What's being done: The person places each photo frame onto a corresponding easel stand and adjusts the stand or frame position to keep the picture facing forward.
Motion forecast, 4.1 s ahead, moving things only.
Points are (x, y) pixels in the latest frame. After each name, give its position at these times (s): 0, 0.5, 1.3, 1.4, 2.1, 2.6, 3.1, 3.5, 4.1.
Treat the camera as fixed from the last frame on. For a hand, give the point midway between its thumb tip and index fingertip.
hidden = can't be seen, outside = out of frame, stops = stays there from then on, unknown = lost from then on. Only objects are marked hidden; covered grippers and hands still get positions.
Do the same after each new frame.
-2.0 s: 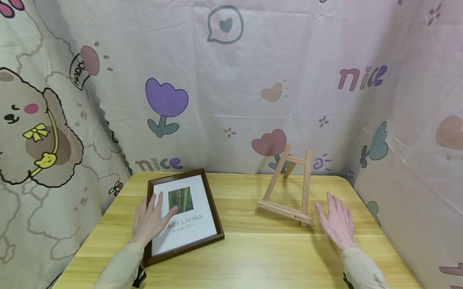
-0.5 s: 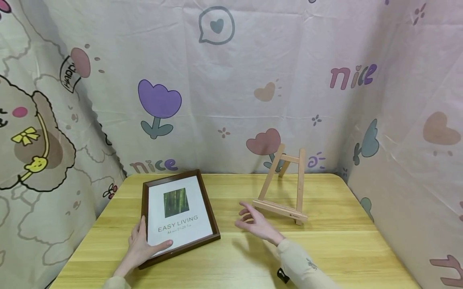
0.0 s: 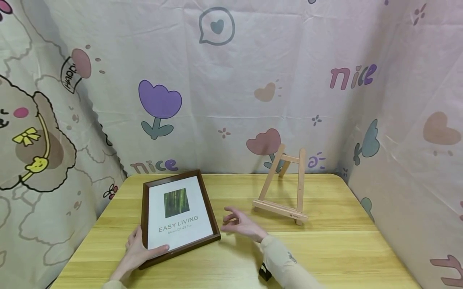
brown wooden photo frame: (178, 217) (178, 216) (179, 216) (179, 216) (180, 209) (180, 206) (179, 202) (180, 195) (187, 187)
left hand: (144, 238) (145, 241) (145, 243) (145, 243) (146, 238) (145, 237) (145, 234) (147, 229) (152, 225)
right hand: (218, 221) (210, 226) (205, 229) (206, 229) (206, 226) (207, 224) (207, 220) (210, 216) (218, 211)

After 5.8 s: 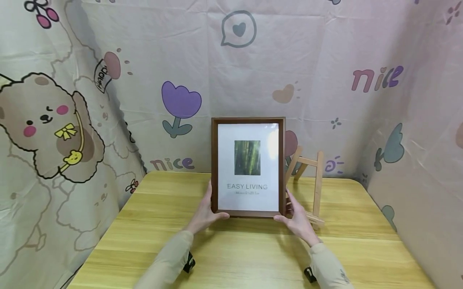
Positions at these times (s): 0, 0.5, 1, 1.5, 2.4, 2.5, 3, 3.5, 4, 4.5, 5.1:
brown wooden photo frame: (247, 167) (264, 165) (276, 164) (288, 164) (302, 165) (302, 165) (305, 166) stops
small light wooden easel: (300, 191) (300, 191) (300, 191) (300, 191) (300, 191) (300, 191) (300, 191) (300, 191) (300, 191) (300, 191) (296, 212)
left hand: (215, 197) (229, 193) (241, 191) (250, 190) (263, 187) (264, 187) (266, 186) (267, 189) stops
right hand: (277, 204) (291, 205) (304, 206) (313, 206) (323, 207) (323, 207) stops

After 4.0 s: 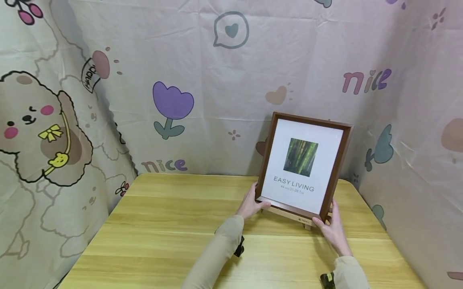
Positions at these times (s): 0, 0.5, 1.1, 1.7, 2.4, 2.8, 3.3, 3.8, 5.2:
brown wooden photo frame: (300, 167) (300, 167) (300, 167) (296, 167) (290, 167) (286, 167) (283, 166) (277, 166) (261, 165)
small light wooden easel: (288, 215) (288, 215) (288, 215) (285, 215) (282, 215) (279, 215) (276, 215) (271, 214) (259, 213)
left hand: (261, 193) (260, 193) (260, 193) (257, 194) (252, 195) (249, 196) (245, 197) (241, 197) (226, 198)
right hand: (321, 209) (321, 209) (319, 209) (316, 208) (312, 207) (308, 206) (304, 205) (299, 204) (285, 201)

